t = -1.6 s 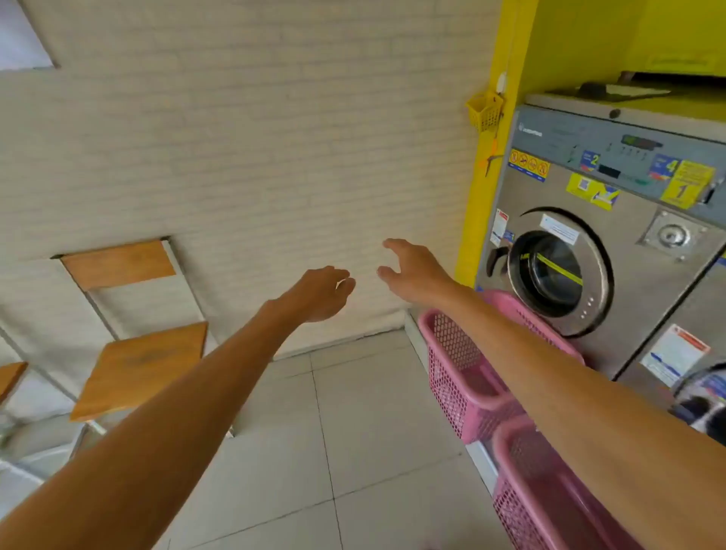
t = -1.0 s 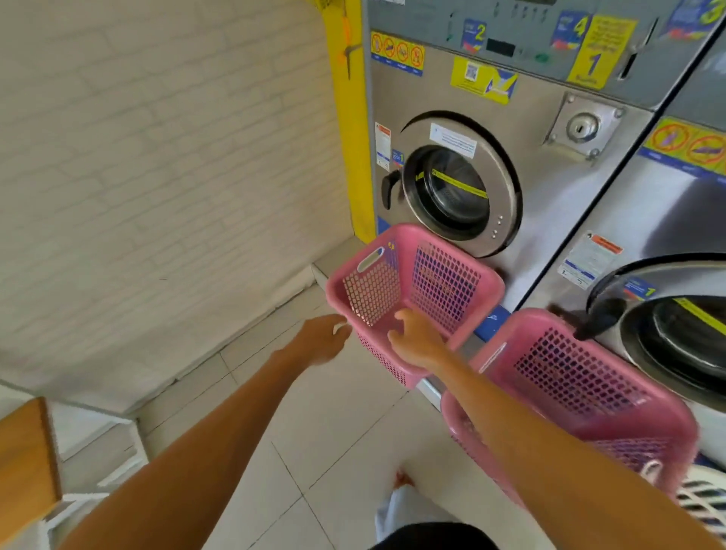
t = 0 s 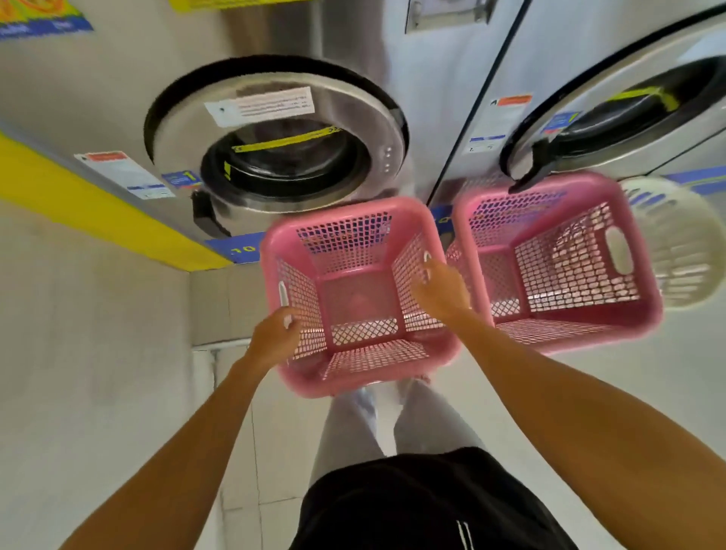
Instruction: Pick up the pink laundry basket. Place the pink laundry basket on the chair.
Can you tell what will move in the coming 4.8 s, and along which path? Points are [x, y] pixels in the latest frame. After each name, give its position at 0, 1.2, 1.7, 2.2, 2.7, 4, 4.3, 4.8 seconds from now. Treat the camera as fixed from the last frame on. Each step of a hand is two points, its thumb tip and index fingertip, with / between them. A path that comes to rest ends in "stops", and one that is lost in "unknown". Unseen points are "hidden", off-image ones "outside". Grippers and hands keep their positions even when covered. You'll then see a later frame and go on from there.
pink laundry basket: [357, 297] [363, 329] [324, 364] [320, 488] outside outside outside outside
left hand: [297, 322]/[296, 314] [279, 355]/[254, 314] [243, 450]/[193, 417] outside outside outside outside outside
right hand: [418, 279]/[420, 270] [445, 299]/[440, 253] [393, 296]/[375, 258] [328, 390]/[292, 363] outside outside outside outside

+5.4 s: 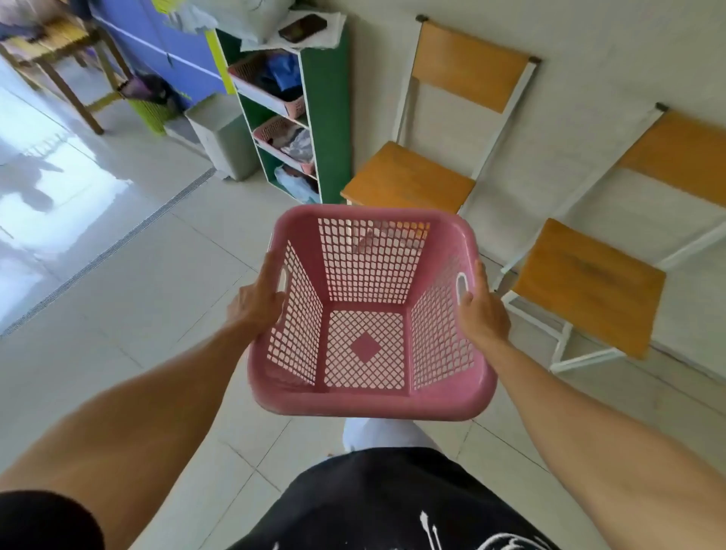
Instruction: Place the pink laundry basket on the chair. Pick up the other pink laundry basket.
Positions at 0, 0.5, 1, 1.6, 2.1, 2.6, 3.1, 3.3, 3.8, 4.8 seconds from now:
pink laundry basket: [372, 312] [347, 270] [360, 247] [367, 272] [369, 279] [366, 266] [375, 261] stops
left hand: [284, 289]/[276, 245] [271, 225]/[274, 191] [305, 203]/[316, 176] [321, 236]/[329, 218] [321, 248]/[328, 229] [343, 255]/[353, 232] [380, 260]/[402, 244] [417, 289]/[445, 276] [586, 456]/[617, 452] outside
right hand: [465, 278]/[481, 257] [431, 259]/[446, 237] [427, 268]/[449, 266] [421, 293]/[440, 289] [412, 306]/[433, 299] [413, 288]/[425, 286] [415, 280]/[422, 283] [450, 316]/[463, 319] [618, 520]/[632, 527] outside

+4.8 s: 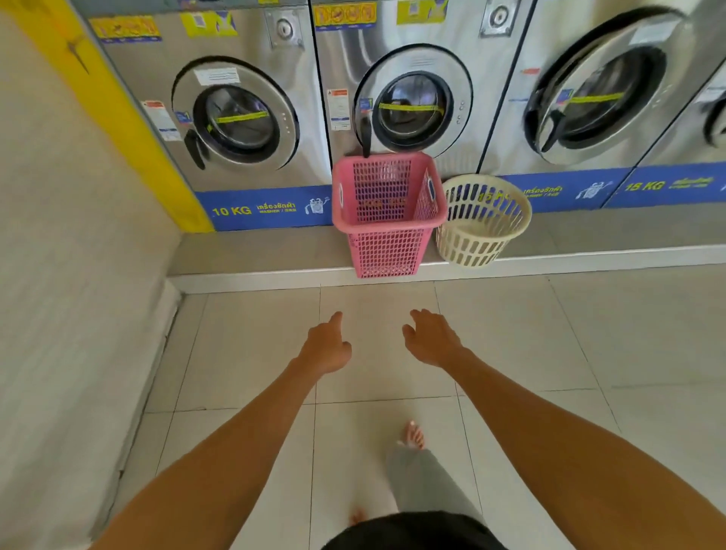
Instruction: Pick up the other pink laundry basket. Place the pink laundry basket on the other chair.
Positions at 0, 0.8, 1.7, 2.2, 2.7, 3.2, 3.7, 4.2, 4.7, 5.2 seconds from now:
pink laundry basket: [388, 213] [388, 213] [384, 212] [384, 218] [379, 223] [362, 227] [346, 258] [358, 337] [363, 498] outside
left hand: [343, 345]/[339, 313] [360, 207]/[361, 206] [355, 194]/[346, 181] [347, 201]/[338, 176] [334, 208]/[323, 184] [320, 226]/[296, 200] [323, 286]/[284, 274] [380, 409]/[329, 423] outside outside
right hand: [406, 325]/[412, 313] [420, 200]/[422, 196] [417, 184]/[424, 170] [433, 193]/[431, 172] [426, 183]/[418, 164] [398, 176]/[385, 161] [350, 192]/[332, 183] [336, 269]/[304, 256] [291, 412]/[250, 426] [198, 530]/outside

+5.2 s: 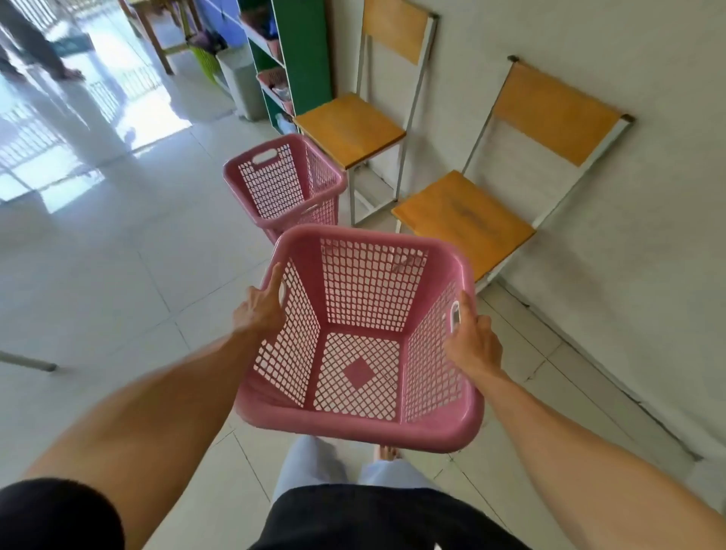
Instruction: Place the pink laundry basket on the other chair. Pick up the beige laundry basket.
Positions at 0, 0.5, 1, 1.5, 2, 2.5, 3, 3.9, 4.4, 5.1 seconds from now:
pink laundry basket: [361, 337] [366, 290] [359, 282] [356, 285] [352, 284] [352, 280] [359, 261] stops
left hand: [280, 309]/[280, 259] [288, 234]/[304, 192] [303, 206]/[327, 174] [309, 217]/[333, 200] [308, 216]/[329, 202] [310, 219]/[329, 205] [328, 235]/[343, 234] [401, 420]/[434, 429] outside outside
right hand: [455, 325]/[465, 288] [429, 269]/[439, 239] [402, 256]/[417, 239] [386, 278]/[401, 263] [377, 283]/[393, 270] [376, 279]/[392, 268] [356, 254]/[368, 253] [397, 499]/[399, 492] outside outside

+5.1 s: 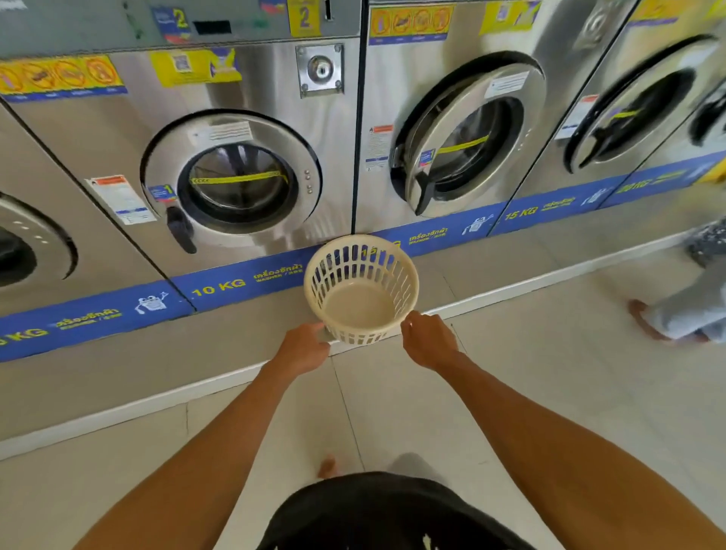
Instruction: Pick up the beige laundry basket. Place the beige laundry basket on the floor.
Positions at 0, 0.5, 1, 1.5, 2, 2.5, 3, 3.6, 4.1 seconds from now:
round beige laundry basket: [361, 290] [361, 290] [361, 290] [361, 290] [362, 289] [372, 298] [363, 300] [329, 393] outside
left hand: [320, 346]/[322, 325] [336, 295]/[337, 285] [353, 282]/[341, 279] [340, 304]/[328, 297] [325, 316]/[310, 294] [329, 322]/[300, 298] [327, 341]/[288, 323] [320, 482]/[256, 497] outside
right hand: [405, 322]/[407, 324] [407, 269]/[409, 275] [411, 254]/[414, 255] [399, 273]/[401, 264] [404, 270]/[397, 254] [412, 257]/[401, 246] [402, 246]/[384, 234] [344, 304]/[314, 298] [268, 486]/[219, 507]

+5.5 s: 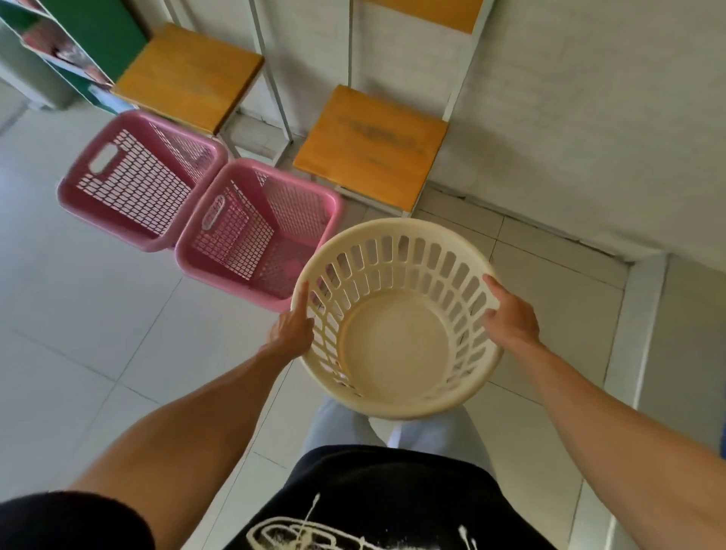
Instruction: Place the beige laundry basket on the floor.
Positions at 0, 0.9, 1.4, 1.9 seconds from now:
round beige laundry basket: [397, 319] [387, 284] [375, 271] [376, 271]
left hand: [311, 321]/[303, 275] [335, 311]/[324, 273] [333, 300]/[324, 265] [345, 303]/[331, 275]
right hand: [493, 312]/[489, 275] [448, 280]/[442, 255] [430, 278]/[427, 253] [433, 283]/[432, 259]

